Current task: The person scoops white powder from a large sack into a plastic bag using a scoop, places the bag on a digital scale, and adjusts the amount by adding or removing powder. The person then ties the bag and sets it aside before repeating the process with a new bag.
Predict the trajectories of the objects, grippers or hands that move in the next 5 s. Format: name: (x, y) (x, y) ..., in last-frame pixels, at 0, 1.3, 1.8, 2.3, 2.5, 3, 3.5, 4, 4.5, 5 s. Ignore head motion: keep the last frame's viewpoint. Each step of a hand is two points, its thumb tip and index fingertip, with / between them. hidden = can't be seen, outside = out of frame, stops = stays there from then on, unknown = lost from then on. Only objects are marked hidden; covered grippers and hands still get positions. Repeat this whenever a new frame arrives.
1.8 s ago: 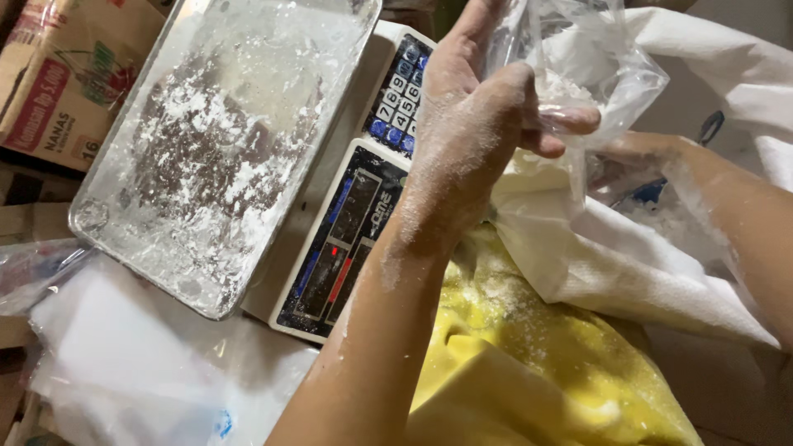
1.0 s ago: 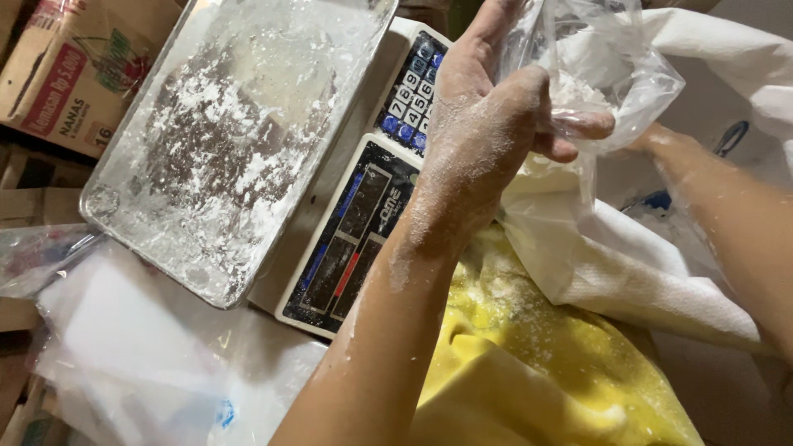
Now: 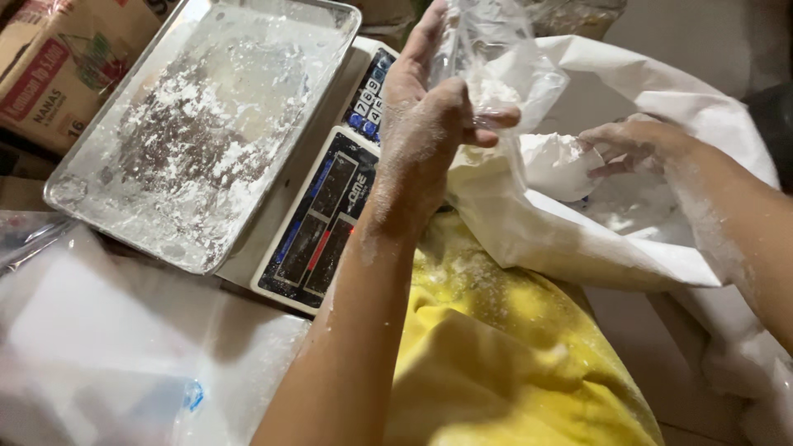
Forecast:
clear plastic bag of white powder: (493, 105) (512, 124) (509, 123) (508, 119) (505, 121) (492, 112) (502, 73) outside (192, 36) (189, 70)
translucent white plastic scoop: (555, 165) (602, 35) outside outside outside (597, 121) hidden hidden hidden hidden
left hand: (454, 98)/(434, 0) (528, 68)/outside (513, 71)/outside (500, 58)/outside (492, 55)/outside (474, 59)/outside outside outside outside outside
right hand: (580, 140)/(582, 149) (610, 22)/outside (582, 43)/outside outside outside (597, 138)/(657, 83) (480, 213)/(495, 118) (317, 106)/(321, 38) (243, 106)/(249, 42) (270, 116)/(264, 54)

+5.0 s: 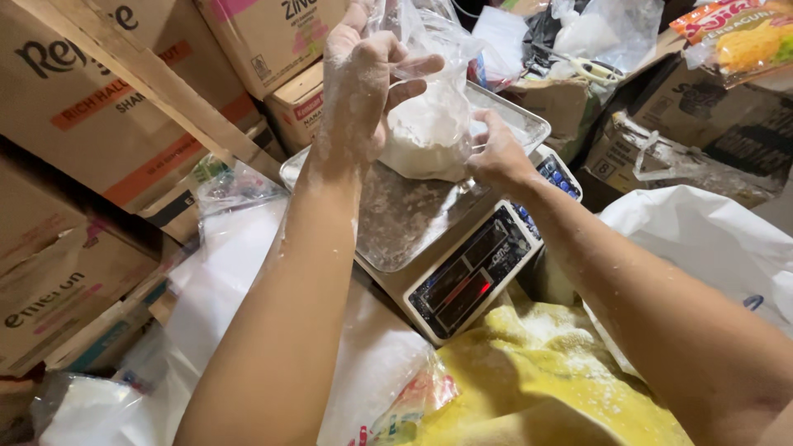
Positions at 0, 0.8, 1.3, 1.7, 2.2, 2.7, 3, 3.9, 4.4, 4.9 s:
translucent white plastic scoop: hidden hidden (662, 279) (662, 279) (662, 279) (662, 279) (662, 279) (681, 279) (649, 295) (641, 280)
left hand: (392, 50)/outside (447, 106)/(416, 75) (545, 245)/(524, 188) (562, 254)/(552, 225) (583, 230)/(573, 208) (599, 212)/(592, 193) (598, 213)/(590, 192) (671, 258)/(675, 225) (650, 275)/(573, 215) (628, 264)/(568, 223)
right hand: (460, 161)/(474, 119) (558, 172)/(555, 149) (572, 213)/(540, 230) (593, 222)/(532, 219) (609, 218)/(557, 208) (623, 205)/(572, 189) (625, 206)/(576, 192) (695, 265)/(702, 265) (648, 292)/(671, 286) (638, 286)/(674, 264)

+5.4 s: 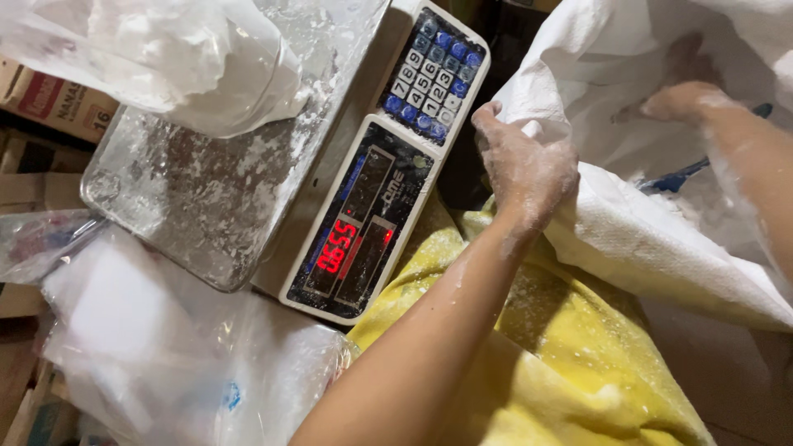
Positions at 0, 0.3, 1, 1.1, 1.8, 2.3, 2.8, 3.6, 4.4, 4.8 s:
clear plastic bag of white powder: (188, 62) (188, 62) (188, 62) (188, 62) (188, 62) (188, 62) (188, 62) (188, 62) outside (162, 38)
translucent white plastic scoop: (626, 124) (611, 139) (632, 144) (606, 142) (610, 160) (636, 134) (645, 128) (681, 29) outside outside
left hand: (560, 148)/(488, 103) (583, 163)/(481, 130) (550, 165)/(488, 152) (546, 163)/(489, 142) (551, 145)/(498, 128) (552, 125)/(503, 96) (572, 140)/(517, 104) (481, 108)/(429, 81) (185, 51)/outside (177, 2)/outside
right hand: (614, 122)/(674, 39) (617, 156)/(653, 87) (623, 136)/(643, 105) (620, 129)/(644, 100) (624, 142)/(623, 154) (669, 120)/(669, 115) (712, 135)/(718, 124) outside outside outside

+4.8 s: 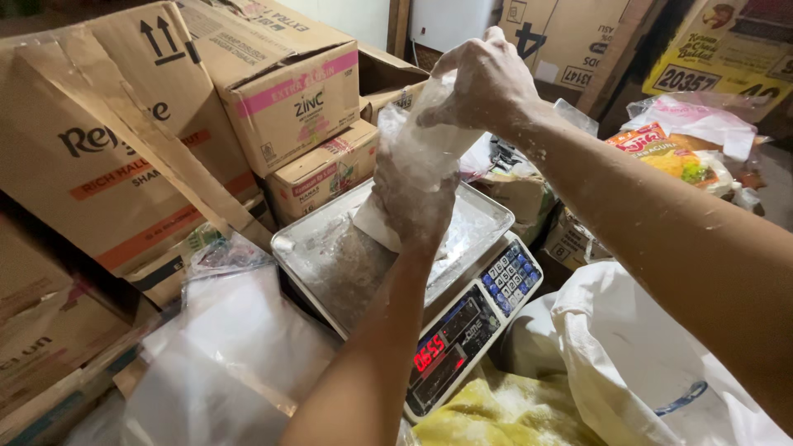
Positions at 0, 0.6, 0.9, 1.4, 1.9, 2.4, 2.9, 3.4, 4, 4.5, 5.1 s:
clear plastic bag of white powder: (399, 180) (399, 185) (401, 183) (401, 184) (402, 185) (417, 188) stops
translucent white plastic scoop: (434, 124) (429, 131) (436, 119) (451, 107) (456, 107) (485, 125) (510, 136) (541, 130) (472, 88) (472, 82) (513, 126)
left hand: (455, 176)/(378, 140) (469, 163)/(376, 131) (464, 164)/(375, 132) (472, 167)/(373, 125) (472, 173)/(367, 129) (460, 205)/(372, 203) (532, 262)/(477, 259) (538, 255)/(493, 252) (451, 214)/(461, 204) (452, 205)/(469, 189) (487, 223)/(506, 202)
right hand: (428, 122)/(441, 69) (418, 139)/(417, 77) (427, 126)/(431, 67) (449, 105)/(470, 47) (478, 85)/(499, 36) (524, 101)/(546, 102) (557, 116)/(558, 118) (581, 108)/(582, 105) (457, 110)/(486, 36) (468, 95)/(503, 24) (548, 114)/(562, 97)

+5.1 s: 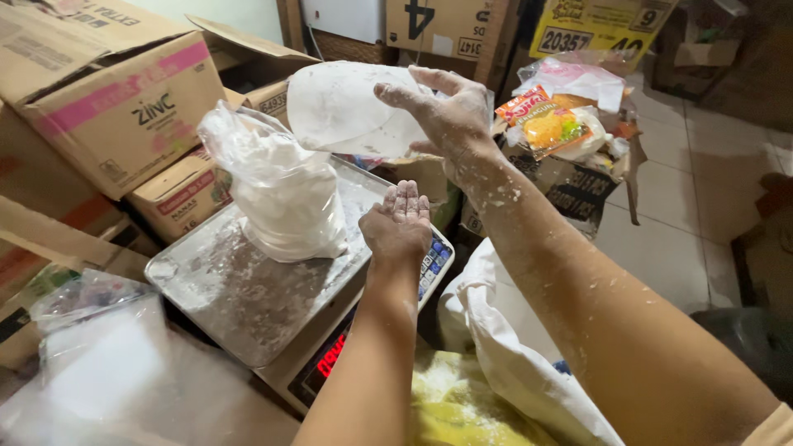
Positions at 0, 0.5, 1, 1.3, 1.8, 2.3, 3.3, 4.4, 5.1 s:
translucent white plastic scoop: (359, 109) (484, 143) (599, 318) (584, 323) (578, 358) (601, 364) (548, 254) (392, 131) (306, 82)
left hand: (378, 210)/(395, 185) (459, 218)/(477, 210) (522, 266)/(527, 268) (585, 325)/(568, 313) (557, 404)/(562, 400) (595, 355)/(584, 353) (470, 209)/(472, 202) (291, 112)/(287, 116) (217, 182)/(244, 180)
right hand: (384, 93)/(408, 72) (541, 130)/(532, 127) (620, 302)/(637, 301) (572, 341)/(600, 289) (589, 387)/(568, 331) (593, 344)/(588, 318) (581, 252)/(577, 244) (421, 101)/(438, 105) (317, 79)/(322, 10)

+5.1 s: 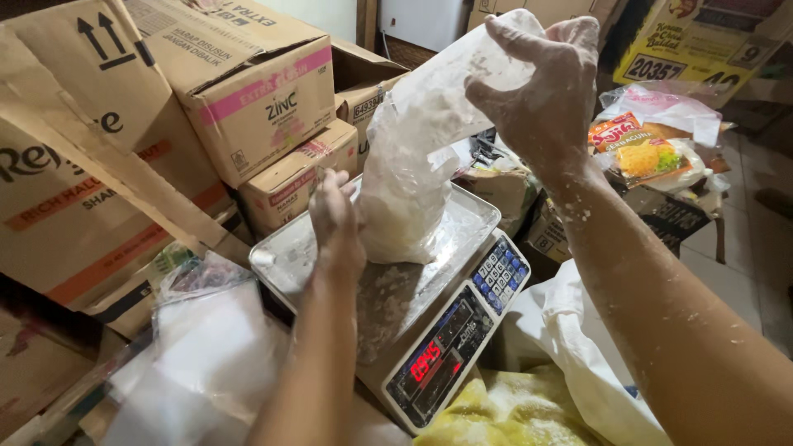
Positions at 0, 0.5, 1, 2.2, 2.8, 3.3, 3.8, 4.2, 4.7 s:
translucent white plastic scoop: (461, 87) (476, 74) (477, 107) (477, 80) (477, 89) (475, 94) (544, 150) (699, 275) hidden
left hand: (333, 173)/(351, 174) (397, 244)/(409, 241) (464, 251)/(477, 248) (460, 228)/(477, 215) (511, 268)/(526, 262) (510, 268)/(524, 260) (516, 268)/(526, 260) (541, 287)/(551, 282) (739, 310)/(724, 288)
right hand: (471, 85)/(498, 20) (501, 75)/(534, 8) (515, 93)/(534, 69) (500, 71)/(535, 10) (514, 76)/(539, 36) (515, 80)/(538, 47) (594, 144)/(593, 134) (729, 270)/(760, 257) (685, 328)/(673, 318)

